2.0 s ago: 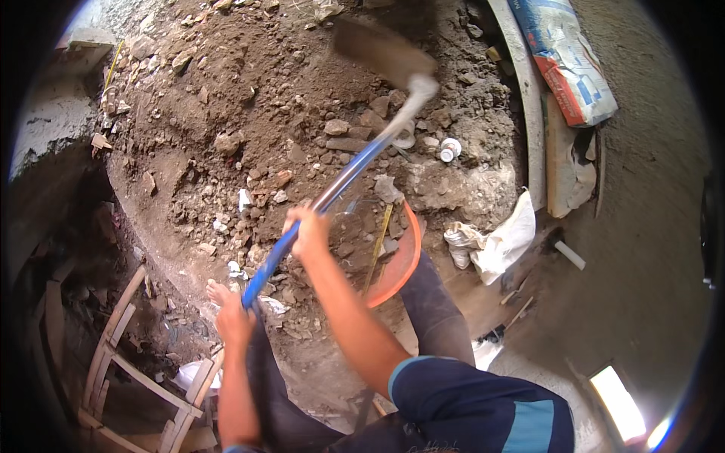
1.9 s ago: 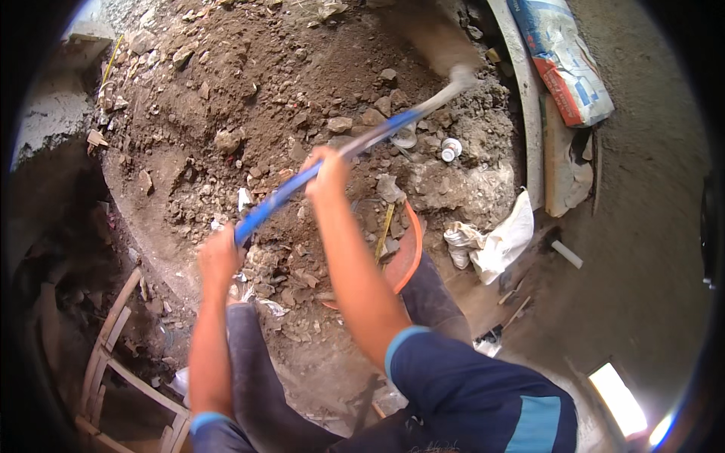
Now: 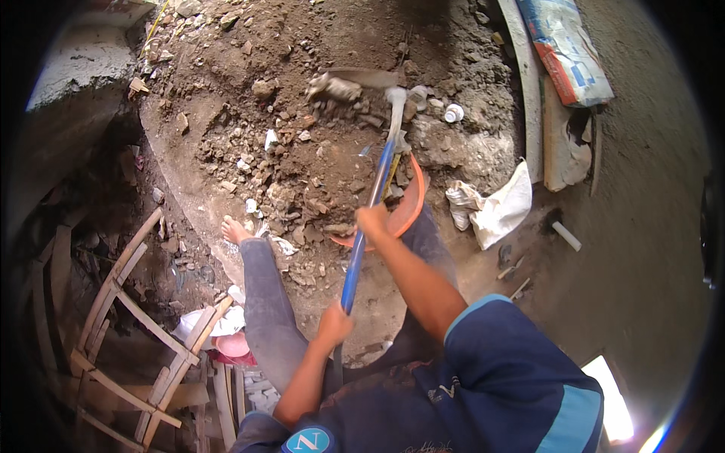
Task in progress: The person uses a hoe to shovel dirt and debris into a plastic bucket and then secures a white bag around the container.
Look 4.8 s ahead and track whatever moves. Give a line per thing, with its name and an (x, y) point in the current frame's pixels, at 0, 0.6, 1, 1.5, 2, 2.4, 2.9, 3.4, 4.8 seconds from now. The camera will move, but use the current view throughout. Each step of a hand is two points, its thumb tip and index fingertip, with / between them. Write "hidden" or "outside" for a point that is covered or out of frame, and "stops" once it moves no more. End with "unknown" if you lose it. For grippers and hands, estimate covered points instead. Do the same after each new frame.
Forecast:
blue-handled hoe: (384, 168) (460, 146) (425, 106) (391, 104) (344, 184) (386, 223) (427, 132) (344, 214) (350, 206)
left hand: (348, 316)/(344, 312) (390, 297)/(386, 283) (409, 233)/(403, 225) (401, 247)/(392, 239) (350, 356)/(341, 354) (342, 396)/(335, 397) (401, 242)/(397, 238) (336, 385)/(329, 380) (346, 380)/(337, 376)
right hand: (361, 212)/(364, 212) (423, 185)/(435, 179) (406, 111)/(417, 107) (382, 116)/(396, 109) (331, 228)/(347, 215) (346, 296)/(368, 277) (414, 122)/(423, 122) (327, 264)/(344, 249) (333, 259)/(350, 244)

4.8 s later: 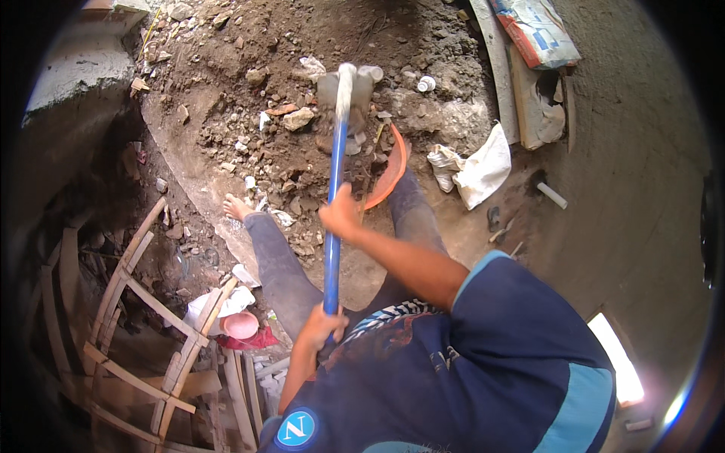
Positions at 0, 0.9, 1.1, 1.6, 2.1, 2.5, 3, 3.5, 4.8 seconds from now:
blue-handled hoe: (338, 161) (364, 99) (345, 130) (341, 204) (374, 158) (336, 69) (323, 137) (366, 224) (215, 207)
left hand: (347, 319)/(338, 316) (376, 219)/(369, 214) (366, 250)/(357, 245) (346, 361)/(338, 361) (339, 320)/(335, 315) (356, 177)/(349, 174) (357, 259)/(349, 255) (339, 369)/(337, 364) (192, 272)/(203, 271)
right hand: (327, 209)/(341, 196) (354, 116)/(366, 108) (339, 145)/(353, 135) (325, 260)/(341, 246) (345, 212)/(362, 198) (328, 78)/(343, 70) (319, 154)/(331, 141) (341, 265)/(359, 255) (473, 239)/(476, 235)

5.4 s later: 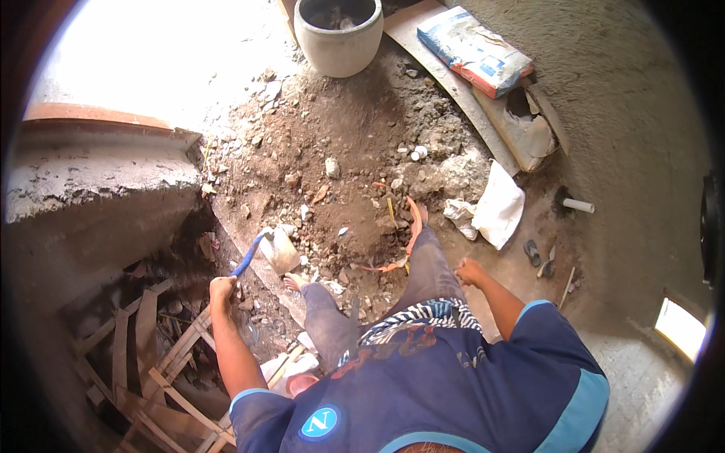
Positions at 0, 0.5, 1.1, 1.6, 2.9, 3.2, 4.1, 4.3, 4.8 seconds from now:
blue-handled hoe: (256, 245) (276, 236) (269, 240) (275, 257) stops
left hand: (235, 279)/(235, 284) (266, 278)/(257, 274) (259, 280)/(247, 280) (343, 296)/(322, 301) (400, 353)/(397, 349) (413, 371)/(409, 370) (433, 371)/(430, 370) (429, 358)/(422, 355) (447, 374)/(449, 374)
right hand: (455, 272)/(460, 270) (501, 205)/(503, 203) (523, 275)/(523, 271) (521, 232)/(521, 228) (533, 302)/(532, 300) (539, 225)/(535, 207) (535, 358)/(529, 349) outside outside

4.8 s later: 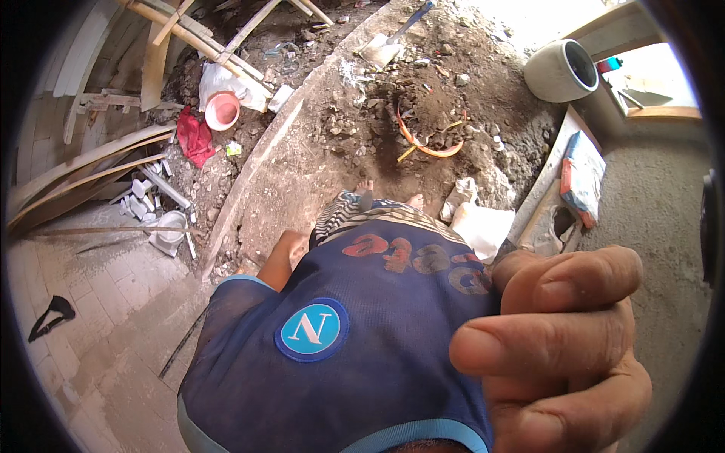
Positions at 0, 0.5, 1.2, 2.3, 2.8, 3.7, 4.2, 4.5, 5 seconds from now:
left hand: (314, 233)/(313, 238) (312, 179)/(312, 178) (317, 153)/(316, 149) (327, 166)/(324, 164) (344, 169)/(339, 161) (324, 183)/(317, 183) (336, 185)/(335, 178) (375, 137)/(371, 138) (399, 130)/(393, 131)
right hand: (432, 318)/(417, 284) (443, 192)/(447, 199) (393, 284)/(392, 289) (417, 268)/(416, 272) (414, 287)/(411, 293) (423, 273)/(425, 276) (443, 248)/(447, 252) (439, 187)/(444, 192) (436, 159)/(436, 161)

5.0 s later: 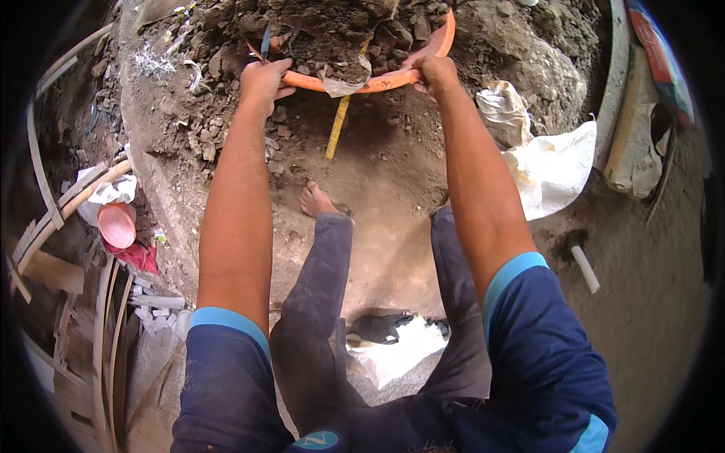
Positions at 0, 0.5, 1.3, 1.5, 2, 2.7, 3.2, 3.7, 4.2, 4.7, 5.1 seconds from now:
broken orange plastic bucket: (343, 34) (349, 42) (381, 107) stops
white woven sack: (549, 172) (549, 172) (549, 172) (545, 170) (506, 268) (335, 274) (335, 325) hidden outside (268, 21) (268, 21)
left hand: (292, 61)/(285, 67) (292, 90)/(295, 92) (306, 191)/(294, 187) (310, 218)/(292, 210) (488, 274)/(508, 250) (316, 377)/(306, 356) (299, 399)/(285, 373) unknown
right hand: (415, 61)/(415, 63) (412, 89)/(414, 90) (506, 186)/(527, 182) (511, 196)/(528, 193) (537, 294)/(541, 248) (475, 320)/(486, 292) (485, 295)/(488, 275) unknown

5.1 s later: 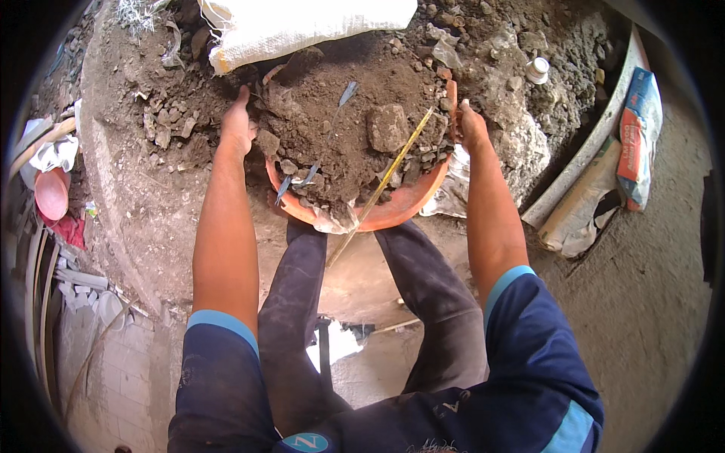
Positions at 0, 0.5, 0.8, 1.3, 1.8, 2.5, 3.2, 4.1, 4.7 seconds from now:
broken orange plastic bucket: (358, 142) (358, 142) (355, 143) (358, 144) (361, 143) (332, 117) (335, 111) (327, 124) (344, 122)
white woven sack: (306, 25) (306, 25) (306, 25) (306, 25) (306, 25) (306, 25) (306, 25) (256, 35) (263, 25)
left hand: (247, 88)/(257, 101) (260, 103)/(272, 106) (258, 100)/(270, 108) (265, 103)/(279, 108) (274, 115)/(277, 119) (232, 143)/(236, 134) (191, 72)/(178, 63) (203, 113)/(207, 102) (340, 31)/(319, 7)
right hand: (462, 101)/(453, 112) (460, 107)/(444, 120) (457, 113)/(441, 123) (458, 116)/(440, 128) (457, 123)/(447, 136) (441, 89)/(428, 121) (435, 63)/(430, 85) (296, 63)/(310, 57) (397, 27)/(393, 38)

